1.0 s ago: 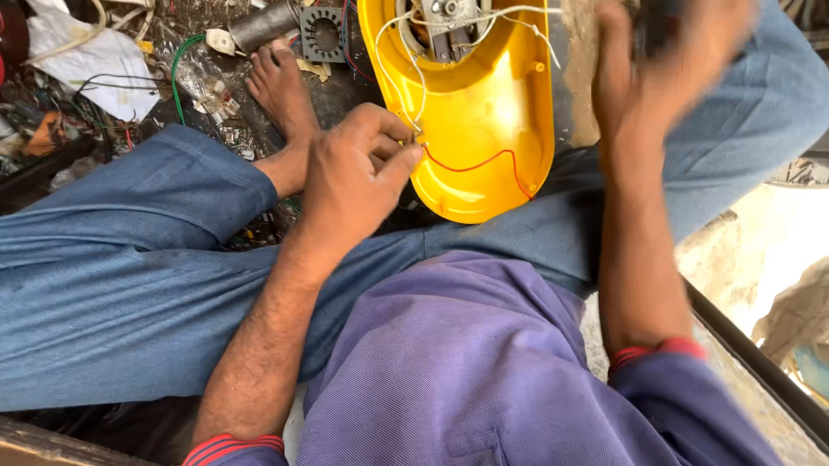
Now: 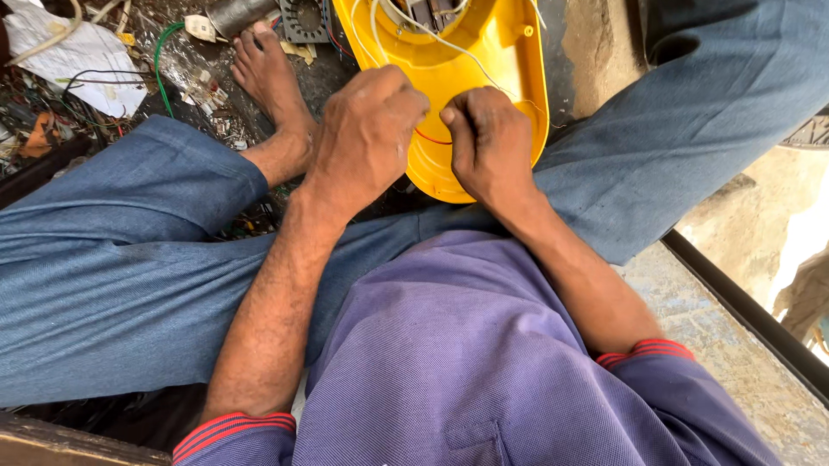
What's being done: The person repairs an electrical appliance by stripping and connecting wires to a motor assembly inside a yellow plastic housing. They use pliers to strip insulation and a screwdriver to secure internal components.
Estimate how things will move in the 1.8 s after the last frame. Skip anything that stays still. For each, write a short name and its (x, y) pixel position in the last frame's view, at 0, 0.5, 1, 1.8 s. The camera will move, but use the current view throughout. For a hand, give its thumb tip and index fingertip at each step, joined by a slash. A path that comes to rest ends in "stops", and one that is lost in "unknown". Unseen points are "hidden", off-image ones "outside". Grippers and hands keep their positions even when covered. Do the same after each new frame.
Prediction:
left hand: (413, 114)/(415, 110) (414, 109)/(414, 97) (406, 101)/(406, 98) (411, 51)/(402, 52)
right hand: (450, 113)/(454, 114) (446, 110)/(455, 110) (456, 90)/(466, 102) (439, 122)/(443, 112)

